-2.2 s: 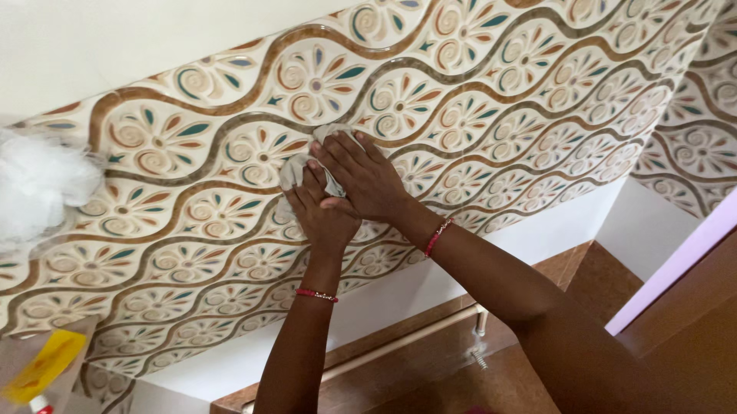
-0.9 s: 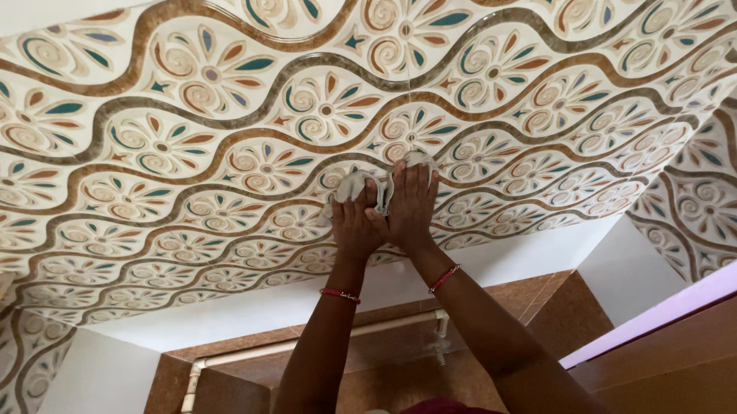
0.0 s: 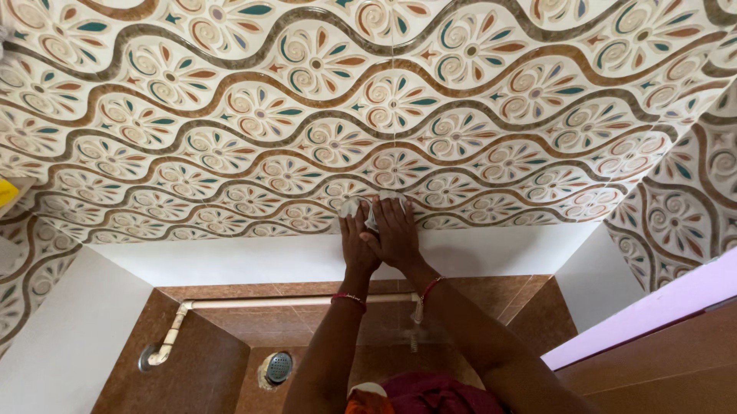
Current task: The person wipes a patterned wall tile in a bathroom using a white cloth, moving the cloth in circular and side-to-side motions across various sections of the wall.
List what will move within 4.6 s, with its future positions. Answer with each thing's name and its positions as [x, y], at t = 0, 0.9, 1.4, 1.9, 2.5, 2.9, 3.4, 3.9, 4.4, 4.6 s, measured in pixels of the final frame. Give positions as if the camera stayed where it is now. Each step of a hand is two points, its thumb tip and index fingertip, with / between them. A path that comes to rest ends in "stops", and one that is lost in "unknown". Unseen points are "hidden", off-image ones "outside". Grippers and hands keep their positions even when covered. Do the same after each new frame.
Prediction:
off-white cleaning cloth: [371, 213] [338, 66] [347, 135] [353, 189] [380, 234] [388, 189] [366, 173] [332, 202] [291, 185] [259, 176]
left hand: [381, 228]/[368, 205] [333, 75]/[312, 24] [354, 148]/[325, 118] [359, 203]/[340, 179] [396, 248]/[379, 223] [392, 203]/[385, 174] [390, 183]/[347, 169] [365, 210]/[330, 201] [300, 202]/[292, 174] [280, 192]/[255, 167]
right hand: [360, 233]/[377, 199] [317, 113]/[366, 17] [335, 172]/[372, 108] [344, 217]/[369, 172] [377, 255]/[388, 221] [380, 220]/[396, 173] [359, 221]/[353, 163] [329, 242]/[323, 196] [273, 224]/[302, 168] [239, 217]/[255, 157]

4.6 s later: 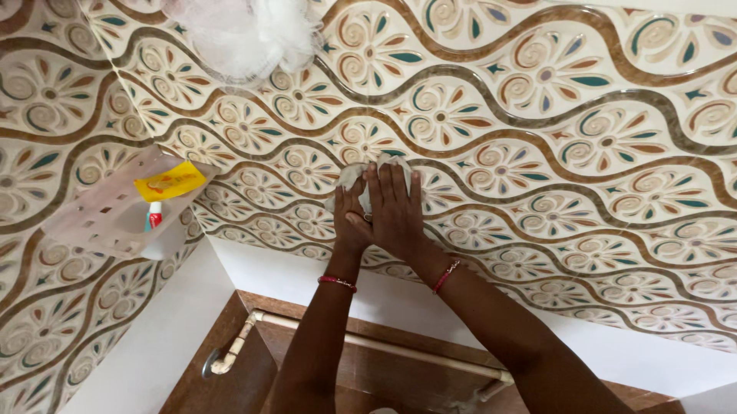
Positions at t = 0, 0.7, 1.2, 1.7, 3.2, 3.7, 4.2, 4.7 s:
off-white cleaning cloth: [368, 184] [274, 166] [229, 184] [317, 205] [565, 278] [542, 310] [571, 338] [505, 343]
left hand: [378, 202]/[364, 177] [313, 187]/[277, 165] [248, 205]/[236, 194] [356, 229]/[317, 210] [553, 300]/[555, 267] [501, 313]/[466, 276] [504, 316]/[501, 293] [466, 302]/[468, 293]
right hand: [348, 214]/[375, 167] [253, 201]/[259, 149] [223, 222]/[214, 181] [300, 234]/[301, 200] [544, 296]/[596, 272] [675, 341]/[644, 311] [584, 325]/[574, 310] [564, 298]/[560, 275]

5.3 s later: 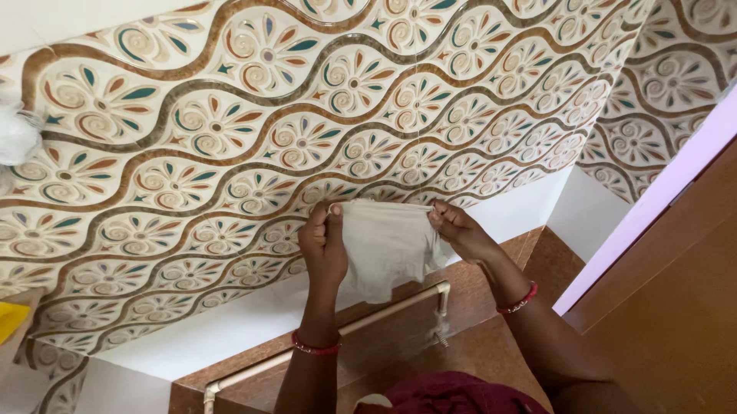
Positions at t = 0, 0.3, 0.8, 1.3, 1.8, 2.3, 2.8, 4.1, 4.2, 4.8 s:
off-white cleaning cloth: [386, 246] [355, 266] [372, 237] [342, 230] [303, 139] [253, 25] [268, 75] [292, 122] [289, 122] [291, 131]
left hand: [337, 206]/[346, 214] [307, 172]/[316, 186] [346, 158]/[345, 154] [273, 172]/[269, 167] [259, 136]/[235, 106] [263, 8]/outside [280, 72]/[227, 27] [315, 138]/[262, 111] [311, 136]/[259, 111] [300, 146]/[258, 115]
right hand: [428, 217]/[431, 226] [431, 232]/[427, 228] [383, 236]/[373, 218] [401, 172]/[394, 158] [347, 115]/[342, 67] [237, 55]/outside [262, 122]/[265, 22] [258, 115]/[258, 35] [252, 111]/[250, 28] [280, 154]/[287, 76]

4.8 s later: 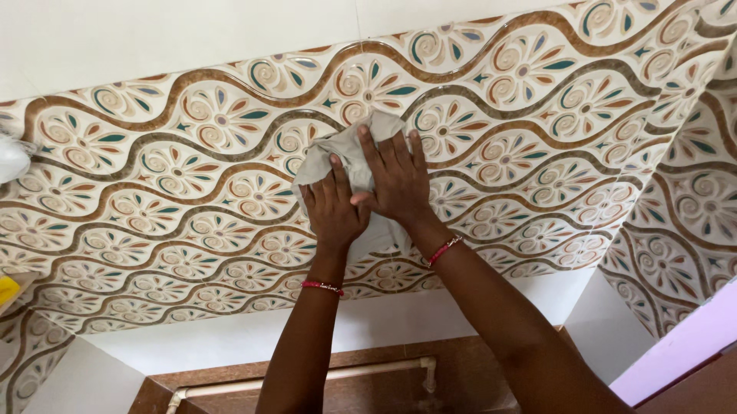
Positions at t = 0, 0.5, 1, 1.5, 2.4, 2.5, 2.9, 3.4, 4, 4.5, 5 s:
off-white cleaning cloth: [359, 176] [370, 159] [354, 131] [342, 117] [349, 182] [351, 188] [357, 211] [375, 199] [391, 142] [298, 133] [188, 148]
left hand: [363, 190]/[332, 156] [375, 141]/[381, 82] [356, 123]/[320, 92] [353, 113]/[308, 82] [350, 176]/[323, 149] [352, 183]/[325, 157] [362, 215]/[338, 191] [383, 196]/[360, 165] [397, 136]/[373, 92] [307, 123]/[264, 66] [212, 128]/[121, 79]
right hand: [346, 197]/[367, 126] [359, 205]/[386, 143] [358, 195]/[387, 135] [317, 140]/[341, 51] [341, 219]/[364, 149] [342, 224]/[366, 158] [345, 254]/[371, 199] [355, 222]/[387, 158] [365, 161]/[407, 71] [263, 159]/[302, 51] [135, 181]/[151, 52]

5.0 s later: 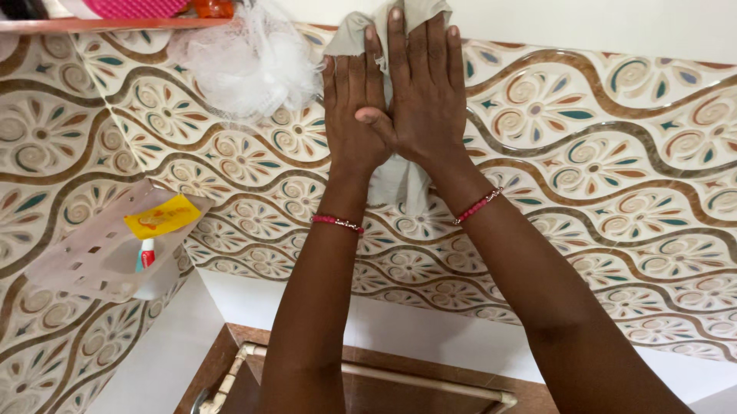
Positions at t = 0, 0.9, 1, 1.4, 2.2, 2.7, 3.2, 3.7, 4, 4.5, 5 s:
off-white cleaning cloth: [386, 98] [270, 164] [254, 170] [241, 186] [420, 203] [561, 148] [548, 211] [502, 279] [488, 306] [488, 315] [515, 238]
left hand: [400, 87]/[364, 33] [272, 161]/[242, 125] [265, 165]/[228, 134] [254, 187]/[215, 165] [427, 206]/[397, 176] [559, 147]/[537, 99] [545, 224]/[527, 185] [496, 285]/[482, 263] [489, 313]/[477, 293] [489, 327]/[480, 306] [510, 249]/[500, 225]
right hand: [350, 112]/[394, 17] [232, 187]/[269, 117] [221, 194]/[251, 122] [224, 230]/[227, 160] [405, 239]/[429, 172] [548, 164]/[607, 100] [538, 248]/[567, 199] [497, 324]/[519, 278] [481, 343]/[498, 310] [484, 357]/[502, 315] [491, 286]/[524, 244]

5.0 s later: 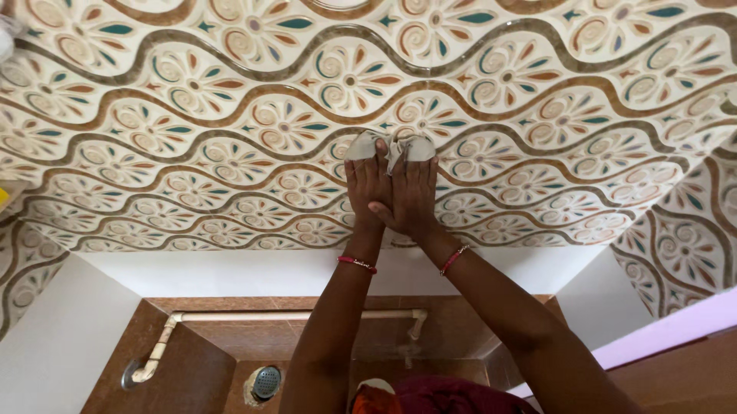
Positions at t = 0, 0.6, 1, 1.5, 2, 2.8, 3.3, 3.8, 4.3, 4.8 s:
off-white cleaning cloth: [391, 152] [279, 128] [168, 150] [99, 216] [138, 252] [249, 182] [363, 178] [452, 184] [430, 185] [367, 196]
left hand: [392, 165]/[376, 141] [298, 146]/[277, 118] [209, 161]/[174, 144] [172, 208]/[132, 198] [181, 235]/[189, 215] [278, 184]/[239, 164] [378, 174]/[350, 148] [459, 186]/[453, 158] [428, 193]/[438, 173] [383, 199]/[380, 182]
right hand: [369, 204]/[400, 157] [256, 195]/[288, 134] [159, 214]/[173, 152] [115, 264]/[102, 231] [147, 287]/[139, 249] [235, 216]/[262, 165] [356, 205]/[402, 164] [441, 208]/[486, 179] [393, 205]/[447, 179] [323, 222]/[349, 185]

